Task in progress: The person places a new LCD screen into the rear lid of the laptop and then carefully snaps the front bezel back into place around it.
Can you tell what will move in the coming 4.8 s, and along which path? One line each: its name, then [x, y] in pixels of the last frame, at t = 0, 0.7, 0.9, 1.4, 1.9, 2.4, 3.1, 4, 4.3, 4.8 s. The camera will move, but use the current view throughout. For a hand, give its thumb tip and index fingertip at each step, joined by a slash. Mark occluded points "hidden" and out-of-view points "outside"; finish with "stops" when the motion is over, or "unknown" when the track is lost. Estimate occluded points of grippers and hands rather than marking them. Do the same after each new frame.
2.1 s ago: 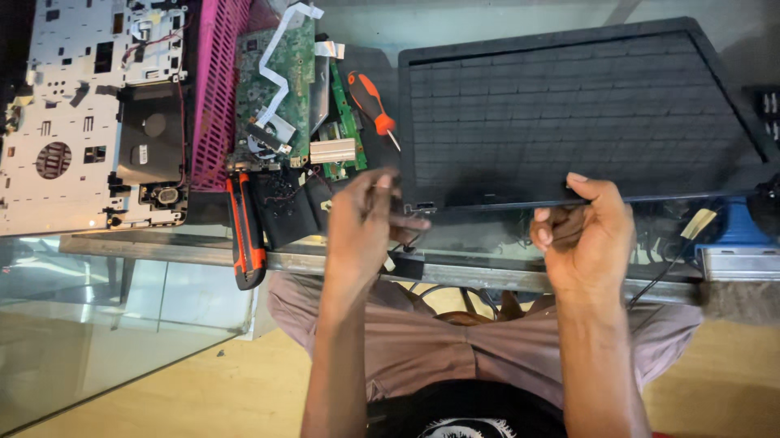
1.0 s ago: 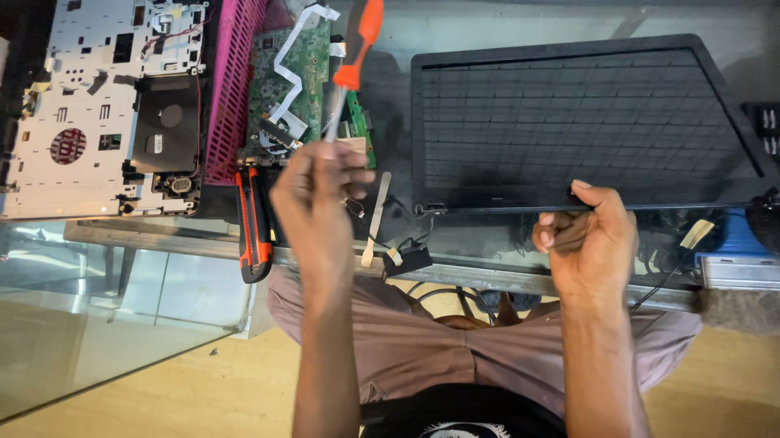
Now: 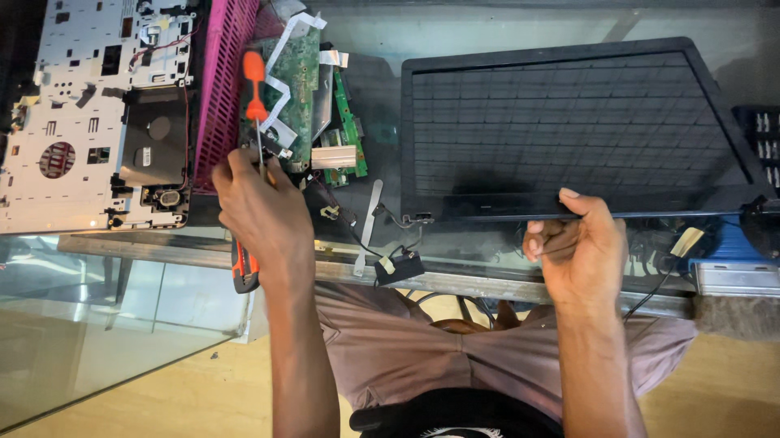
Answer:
left hand: [270, 163]/[260, 164] [400, 232]/[389, 208] [420, 249]/[416, 244] [394, 229]/[407, 227] [413, 203]/[424, 236] [426, 208]/[437, 241] [430, 201]/[427, 233] [421, 203]/[419, 236] [417, 202]/[411, 238] [416, 204]/[413, 241]
right hand: [570, 199]/[557, 211] [568, 196]/[564, 217] [568, 195]/[562, 214] [568, 193]/[558, 211] [575, 193]/[563, 213] [474, 207]/[464, 232] [457, 210]/[449, 226] [454, 228]/[457, 209] [454, 212]/[445, 213] [438, 218]/[437, 215]

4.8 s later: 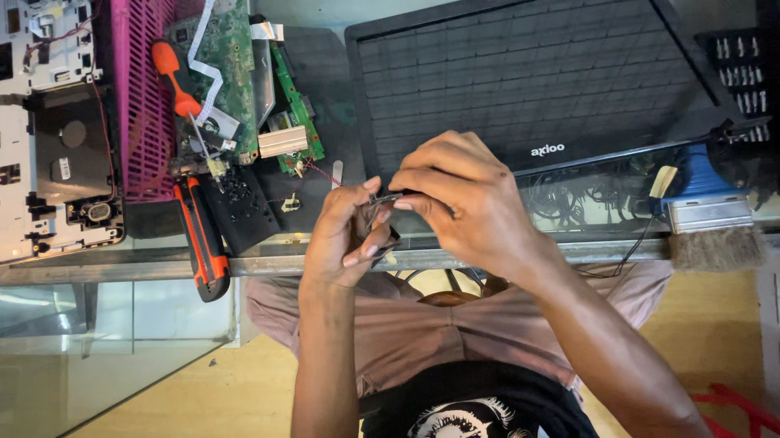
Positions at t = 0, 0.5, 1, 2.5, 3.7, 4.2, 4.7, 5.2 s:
black Axioo laptop lid with screen and bezel: [529, 90] [519, 82] [532, 82] [542, 97] [529, 100] [503, 103] [491, 110] [483, 115]
left hand: [374, 180]/[377, 221] [373, 187]/[382, 215] [370, 182]/[386, 220] [370, 180]/[394, 217] [367, 183]/[366, 223] [380, 179]/[411, 222] [372, 176]/[397, 226] [370, 179]/[398, 227]
right hand: [394, 192]/[393, 189] [394, 198]/[393, 185] [416, 238]/[398, 222] [374, 282]/[372, 227] [401, 272]/[385, 231] [407, 185]/[401, 182] [392, 170]/[396, 175] [389, 173]/[392, 173]

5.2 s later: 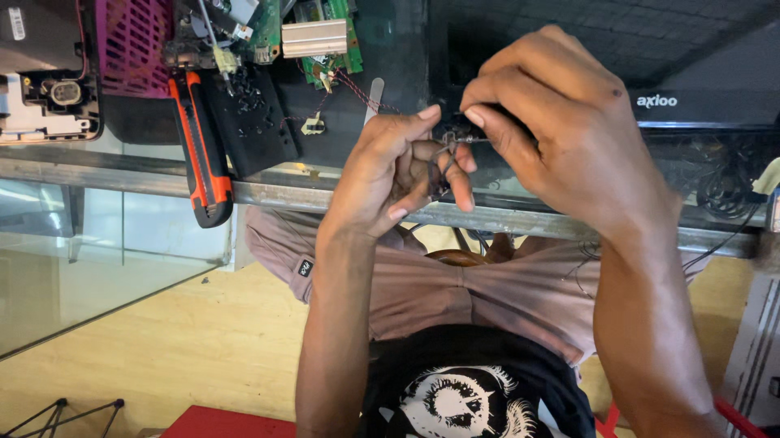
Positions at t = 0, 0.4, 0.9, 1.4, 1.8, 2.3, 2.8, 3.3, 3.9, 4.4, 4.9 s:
black Axioo laptop lid with screen and bezel: [634, 34] [643, 2] outside [627, 14] outside outside outside outside outside outside outside
left hand: [436, 110]/[458, 179] [437, 110]/[457, 182] [428, 127]/[451, 171] [450, 255]/[439, 250] [475, 176]/[453, 189] [493, 122]/[476, 151] [417, 179]/[397, 187] [451, 184]/[442, 189] [423, 128]/[420, 170] [438, 157]/[438, 169] [427, 133]/[433, 156]
right hand: [466, 105]/[469, 106] [510, 128]/[496, 93] [535, 85]/[514, 77] [515, 109]/[503, 94] [512, 82]/[506, 71] [538, 89]/[527, 77] [548, 90]/[527, 85] [551, 89]/[526, 87] [545, 101]/[520, 93] [549, 92]/[538, 99] [505, 116]/[507, 96]

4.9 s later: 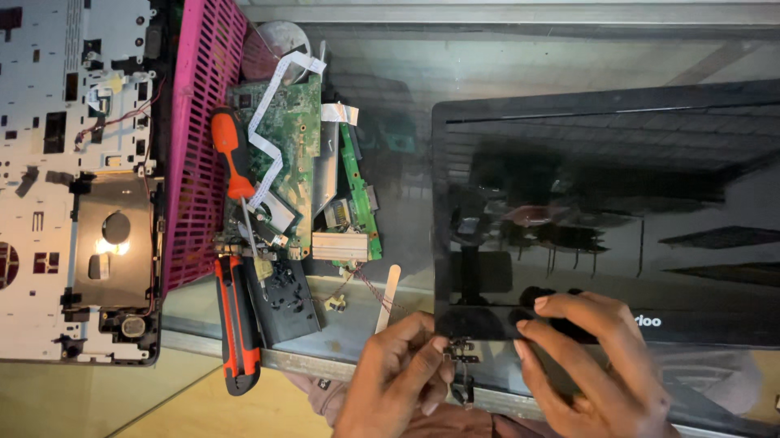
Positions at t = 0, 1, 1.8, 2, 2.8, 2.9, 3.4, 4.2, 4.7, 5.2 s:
black Axioo laptop lid with screen and bezel: [636, 213] [645, 215] [648, 215] [653, 215] [663, 230] [661, 234] [678, 250] [731, 307] [747, 313] [760, 325]
left hand: [443, 333]/[449, 350] [448, 342]/[436, 349] [448, 329]/[448, 348] [453, 337]/[451, 347] [455, 335]/[450, 356] [454, 334]/[449, 358] [451, 341]/[440, 361] [464, 345]/[451, 384] [458, 336]/[456, 372] [448, 329]/[457, 367]
right hand: [516, 345]/[517, 329] [528, 357]/[527, 340] [521, 340]/[519, 335] [539, 343]/[519, 338] [521, 354]/[510, 342] [517, 357]/[506, 347] [504, 372]/[512, 379] outside/[527, 422] [548, 426]/[521, 414] [730, 424]/[656, 388]

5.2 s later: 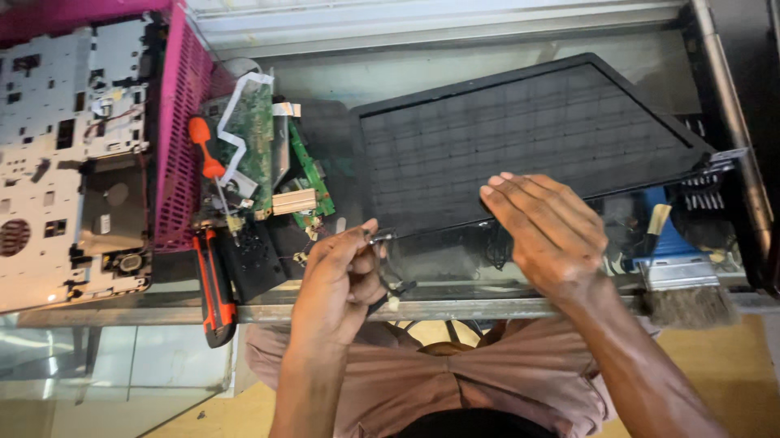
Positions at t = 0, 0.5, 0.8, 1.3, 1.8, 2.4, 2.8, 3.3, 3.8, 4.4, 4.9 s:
black Axioo laptop lid with screen and bezel: [522, 148] [521, 145] [521, 145] [518, 146] [517, 153] [514, 154] [509, 159] [503, 157] [513, 152] [491, 150] [498, 161]
left hand: [369, 222]/[380, 250] [366, 222]/[380, 248] [365, 221]/[381, 246] [364, 230]/[378, 243] [364, 241]/[373, 242] [365, 241]/[374, 244] [363, 239]/[367, 253] [355, 237]/[366, 240] [374, 236]/[363, 252] [450, 350]/[444, 295] [458, 240]/[458, 207]
right hand: [508, 195]/[478, 197] [464, 211]/[445, 222] [449, 210]/[436, 222] [483, 247]/[479, 250] [572, 199]/[563, 237] [533, 202]/[522, 237] [601, 189]/[595, 236] [650, 187]/[631, 208] [620, 188]/[623, 195] [591, 245]/[583, 218] [559, 312]/[534, 256]

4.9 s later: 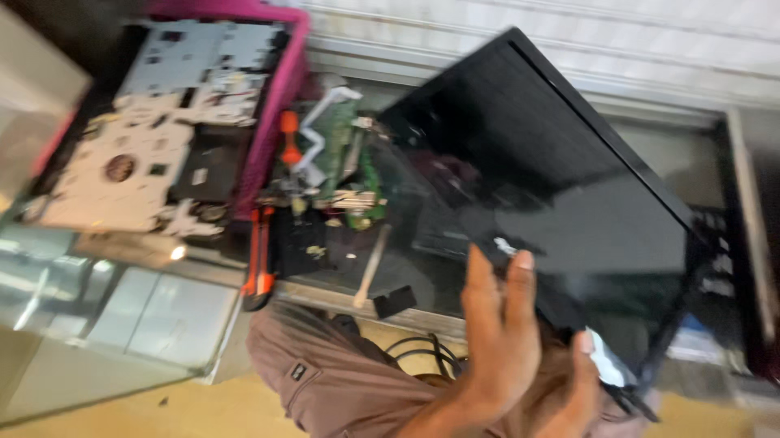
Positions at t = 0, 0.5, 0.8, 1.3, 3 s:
black Axioo laptop lid with screen and bezel: [555, 201] [538, 203] [527, 225] [521, 225] [579, 243]
left hand: [517, 251]/[516, 229] [498, 238]/[502, 222] [498, 249]/[501, 225] [483, 256]/[481, 237] [410, 257]/[411, 250]
right hand: [582, 342]/[563, 294] [680, 422]/outside [607, 372]/[598, 399] [579, 379]/[582, 367] [685, 437]/outside

